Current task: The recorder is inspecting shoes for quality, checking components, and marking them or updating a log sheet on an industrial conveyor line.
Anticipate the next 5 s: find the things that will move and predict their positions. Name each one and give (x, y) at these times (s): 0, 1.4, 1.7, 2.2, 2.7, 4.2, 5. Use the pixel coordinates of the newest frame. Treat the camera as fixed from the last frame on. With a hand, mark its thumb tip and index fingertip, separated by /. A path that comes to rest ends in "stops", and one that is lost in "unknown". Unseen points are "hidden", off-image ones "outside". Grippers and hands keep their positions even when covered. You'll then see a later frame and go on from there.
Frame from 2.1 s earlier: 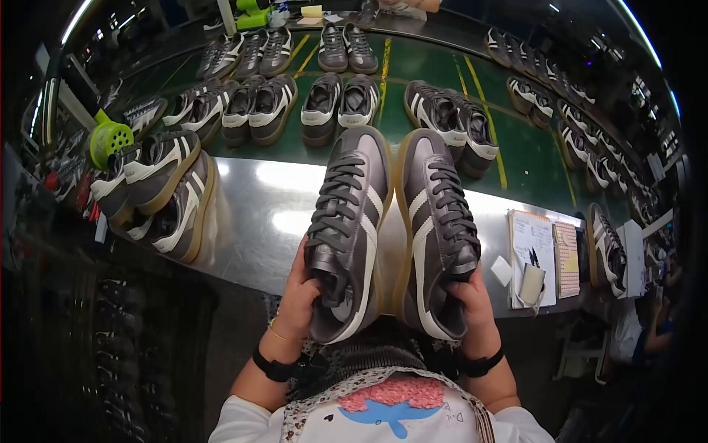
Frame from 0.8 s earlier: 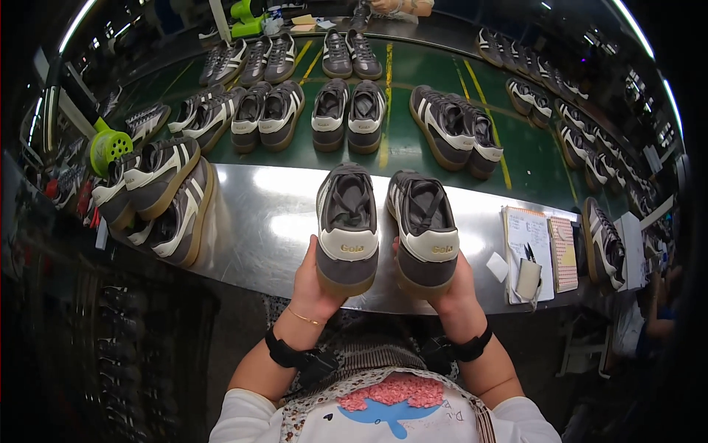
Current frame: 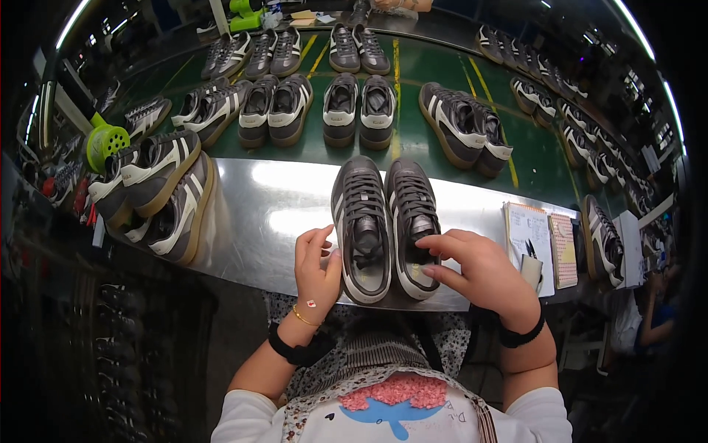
grey sneaker with white stripes: (362, 229) (385, 249) (382, 244) (370, 244) (358, 243) (309, 244) (260, 204)
grey sneaker with white stripes: (413, 227) (405, 195) (405, 195) (405, 195) (405, 195) (405, 195) (328, 213)
beige rubber cleaning pad: (531, 272) (449, 231) (445, 225) (422, 215) (398, 210) (375, 202) (394, 230)
left hand: (334, 253)/(330, 227) (410, 271)/(396, 239) (406, 270)/(395, 239) (393, 274)/(389, 240) (383, 270)/(385, 237) (344, 266)/(346, 238) (271, 288)/(275, 267)
right hand: (434, 271)/(430, 248) (421, 249)/(438, 217) (416, 244)/(431, 210) (401, 243)/(415, 198) (379, 239)/(402, 192) (342, 210)/(369, 181) (351, 274)/(342, 230)

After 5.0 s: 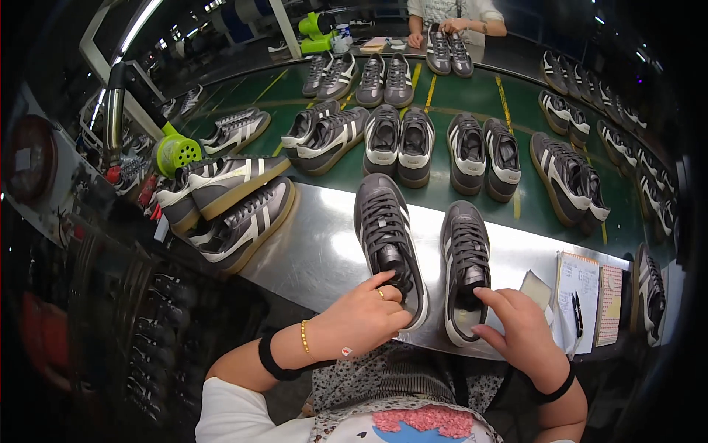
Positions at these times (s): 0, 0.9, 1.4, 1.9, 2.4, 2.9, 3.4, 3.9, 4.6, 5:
grey sneaker with white stripes: (391, 249) (467, 246) (617, 181) (600, 184) stops
grey sneaker with white stripes: (466, 269) (523, 250) (634, 190) (621, 182) stops
grey sneaker with white stripes: (559, 179) (559, 179) (559, 179) (558, 170) (427, 234) (345, 266) (345, 270) (313, 252) (288, 241) (288, 241)
grey sneaker with white stripes: (586, 188) (586, 188) (586, 188) (587, 188) (485, 253) (421, 277) (427, 279) (405, 277) stops
grey sneaker with white stripes: (234, 184) (224, 183) (214, 191) (214, 187) (191, 191) stops
black and red thread snips: (577, 313) (577, 313) (577, 313) (577, 313) (577, 313) (577, 313) (577, 313) (577, 313) (540, 309) (444, 340)
left hand: (401, 340)/(412, 321) (207, 217)/(203, 178) (190, 222)/(184, 188) (212, 204)/(209, 183) (346, 269)/(351, 240) (335, 302)/(322, 259) (326, 300)/(343, 281) (293, 275)/(301, 249) (379, 378)/(380, 374) (377, 376)/(376, 374)
right hand: (480, 331)/(484, 289) (506, 315)/(513, 275) (626, 207)/(629, 174) (568, 199)/(579, 185) (432, 329)/(455, 292) (432, 313)/(453, 277) (434, 307)/(428, 289) (410, 315)/(423, 283) (516, 324)/(522, 298) (430, 347)/(435, 321)

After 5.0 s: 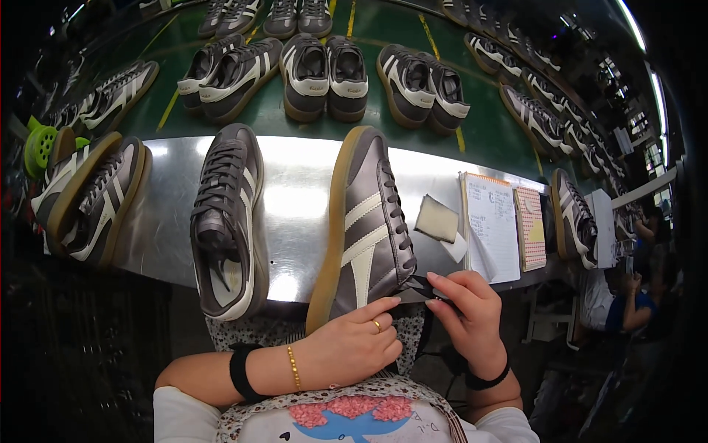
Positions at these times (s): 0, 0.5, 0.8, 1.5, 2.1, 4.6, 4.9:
grey sneaker with white stripes: (228, 221) (228, 221) (228, 221) (228, 221) (228, 221) (169, 218) (161, 210)
grey sneaker with white stripes: (365, 227) (356, 229) (352, 229) (344, 224) (305, 226) (300, 215) (300, 216)
black and red thread snips: (426, 288) (418, 288) (420, 290) (459, 272) (455, 231) stops
left hand: (378, 351)/(377, 349) (372, 351)/(370, 349) (369, 352)/(365, 351) (356, 351)/(352, 350) (249, 300)/(234, 256) (157, 239)/(169, 215) (142, 240)/(155, 217)
right hand: (429, 302)/(433, 274) (423, 303)/(423, 279) (418, 301)/(420, 280) (437, 282)/(443, 259) (310, 297)/(343, 242) (297, 251)/(309, 222) (294, 250)/(306, 219)

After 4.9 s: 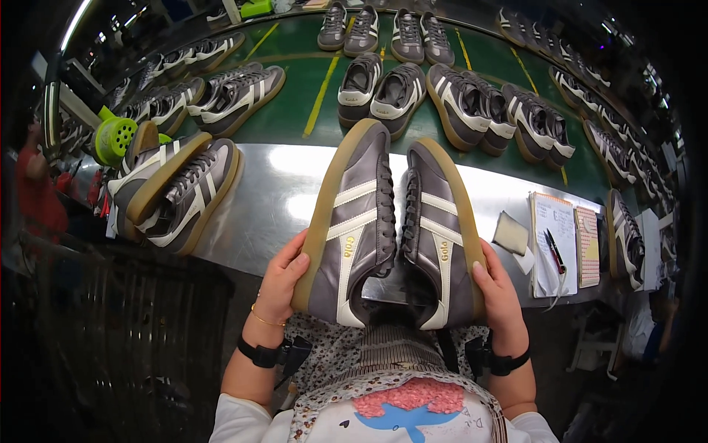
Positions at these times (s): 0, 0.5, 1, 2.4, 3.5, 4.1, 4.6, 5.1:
grey sneaker with white stripes: (348, 225) (334, 206) (350, 210) (331, 219) (322, 221) (322, 206) (322, 213) (366, 200)
grey sneaker with white stripes: (442, 235) (442, 232) (436, 213) (436, 213) (436, 213) (418, 204) (395, 202) (418, 176)
left hand: (309, 254)/(314, 229) (290, 262)/(299, 225) (311, 248)/(326, 223) (327, 288)/(349, 277) (313, 291)/(326, 287) (360, 306)/(358, 287) (312, 253)/(302, 241) (348, 237)/(316, 197)
right hand: (474, 266)/(473, 240) (474, 259)/(472, 231) (425, 310)/(442, 250) (357, 321)/(364, 300) (352, 317)/(352, 296) (410, 292)/(428, 254) (369, 310)/(366, 259) (420, 305)/(419, 266)

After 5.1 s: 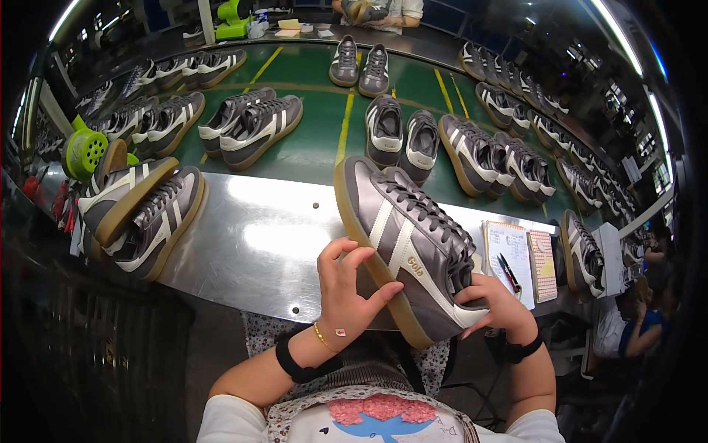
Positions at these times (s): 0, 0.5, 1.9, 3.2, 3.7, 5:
grey sneaker with white stripes: (404, 249) (400, 244) (564, 140) (558, 150) stops
grey sneaker with white stripes: (437, 221) (434, 223) (583, 143) (586, 176) stops
grey sneaker with white stripes: (514, 166) (514, 166) (514, 166) (286, 253) (279, 257) (259, 256)
grey sneaker with white stripes: (538, 174) (538, 174) (538, 174) (350, 254) (353, 264) (324, 259)
left hand: (399, 288)/(366, 249) (385, 282)/(414, 246) (293, 292)/(292, 271) (289, 287)/(268, 233) (245, 291)/(251, 260) (213, 259)/(221, 243)
right hand: (459, 339)/(455, 306) (454, 340)/(448, 305) (582, 178)/(589, 161) (322, 342)/(340, 308) (361, 301)/(359, 270) (355, 269)/(357, 254)

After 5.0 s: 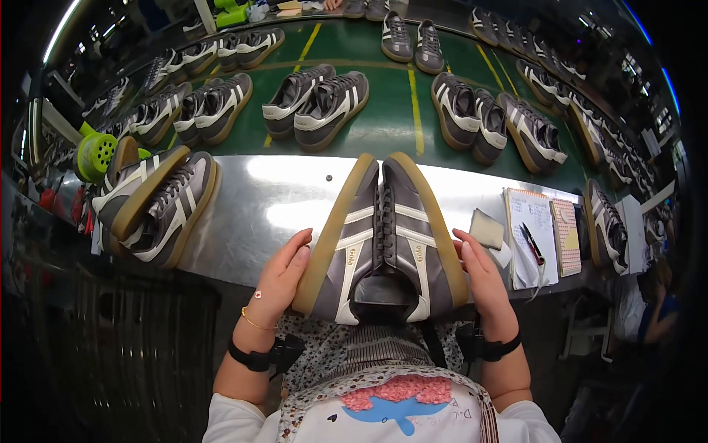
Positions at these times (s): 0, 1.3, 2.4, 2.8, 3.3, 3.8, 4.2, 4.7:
grey sneaker with white stripes: (343, 241) (457, 157) (565, 128) stops
grey sneaker with white stripes: (423, 238) (517, 137) (591, 135) stops
grey sneaker with white stripes: (524, 133) (524, 133) (532, 116) (310, 217) (294, 224) (308, 238) (295, 229) (284, 236)
grey sneaker with white stripes: (545, 134) (545, 134) (560, 129) (396, 233) (403, 241) (389, 239) (384, 229) (356, 239)
left hand: (308, 252)/(309, 233) (320, 276)/(316, 264) (317, 280)/(314, 267) (298, 265)/(284, 219) (273, 269)/(277, 238) (287, 275)/(302, 256) (274, 286)/(282, 241) (254, 255)/(250, 224)
right hand: (462, 246)/(455, 231) (501, 253)/(517, 219) (544, 164)/(550, 165) (380, 286)/(405, 236) (412, 283)/(415, 243) (395, 281)/(387, 252) (392, 284)/(390, 244) (388, 255)/(396, 222)

